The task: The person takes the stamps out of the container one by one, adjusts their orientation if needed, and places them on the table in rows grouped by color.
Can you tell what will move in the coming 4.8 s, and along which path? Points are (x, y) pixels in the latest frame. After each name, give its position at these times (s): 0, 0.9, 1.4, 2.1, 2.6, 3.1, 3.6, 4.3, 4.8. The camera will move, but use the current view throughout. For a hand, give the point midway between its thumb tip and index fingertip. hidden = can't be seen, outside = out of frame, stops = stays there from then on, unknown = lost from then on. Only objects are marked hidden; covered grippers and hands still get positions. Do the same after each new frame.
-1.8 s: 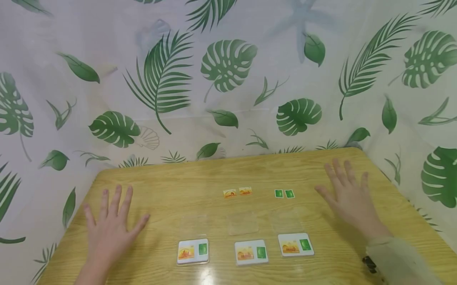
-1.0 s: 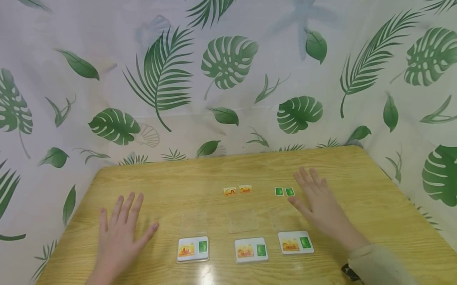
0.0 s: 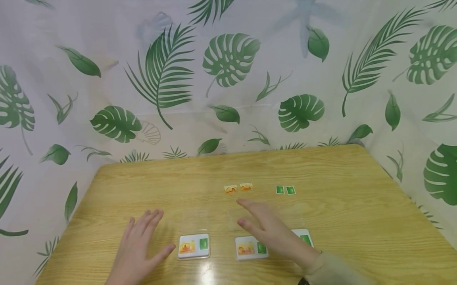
yellow-orange stamp: (187, 247) (187, 247) (187, 247) (187, 247) (186, 249) (186, 250) (186, 250) (187, 247) (192, 233)
left hand: (181, 220) (190, 230) (193, 233) (193, 238) stops
right hand: (244, 204) (207, 232) (201, 237) (203, 240) (203, 240) (203, 241) (203, 240) (203, 236) (208, 225)

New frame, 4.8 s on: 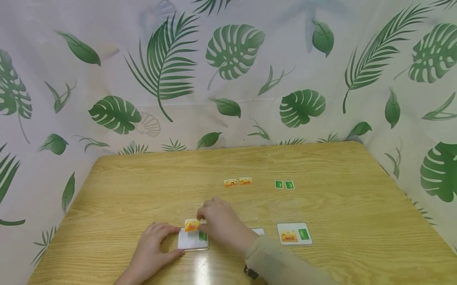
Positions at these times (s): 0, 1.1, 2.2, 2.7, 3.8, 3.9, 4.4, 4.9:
yellow-orange stamp: (192, 226) (214, 186) stops
right hand: (208, 218) (227, 182) (227, 182) (227, 182) (211, 207) (209, 216) (211, 228) (212, 229)

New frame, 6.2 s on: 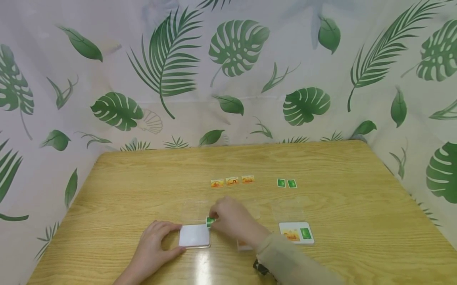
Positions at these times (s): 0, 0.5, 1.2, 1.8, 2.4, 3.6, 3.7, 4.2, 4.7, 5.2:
green stamp: (211, 222) (233, 207) (273, 186) (271, 183) stops
right hand: (219, 216) (240, 202) (276, 184) (275, 179) (274, 178) (258, 203) (256, 207) (251, 229) (251, 233) (251, 233)

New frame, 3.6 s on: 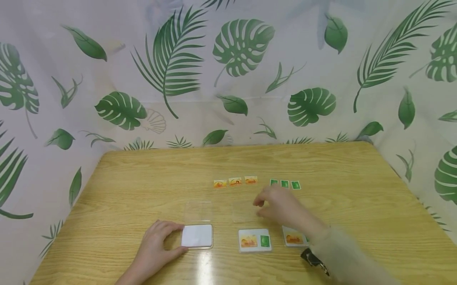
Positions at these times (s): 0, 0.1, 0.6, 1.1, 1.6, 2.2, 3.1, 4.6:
yellow-orange stamp: (248, 241) (248, 241) (248, 241) (248, 241) (246, 243) (247, 243) (247, 242) (226, 212)
right hand: (261, 205) (259, 209) (254, 231) (253, 234) (253, 235) (253, 235) (253, 234) (235, 206)

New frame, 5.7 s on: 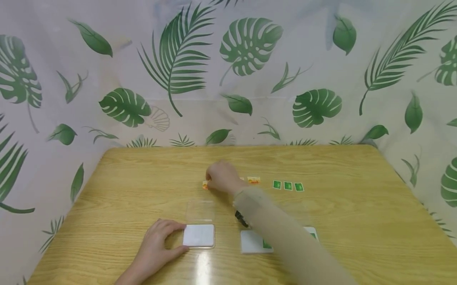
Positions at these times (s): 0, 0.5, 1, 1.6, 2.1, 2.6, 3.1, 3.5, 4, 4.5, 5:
green stamp: (266, 244) (266, 244) (266, 244) (266, 244) (266, 244) (266, 244) (266, 244) (267, 242) (267, 242) (268, 243) (275, 231)
right hand: (218, 180) (216, 182) (215, 179) (219, 188) (238, 209) (263, 229) (273, 236) (271, 235) (271, 236) (271, 237) (278, 226)

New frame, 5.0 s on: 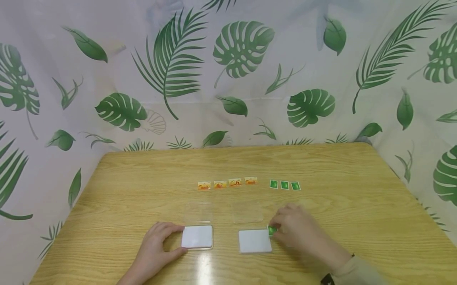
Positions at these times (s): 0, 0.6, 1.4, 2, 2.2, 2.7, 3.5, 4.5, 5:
green stamp: (272, 230) (301, 198) (307, 185) stops
right hand: (275, 225) (302, 195) (307, 181) (306, 181) (306, 180) (299, 189) (291, 226) (293, 232) (292, 232)

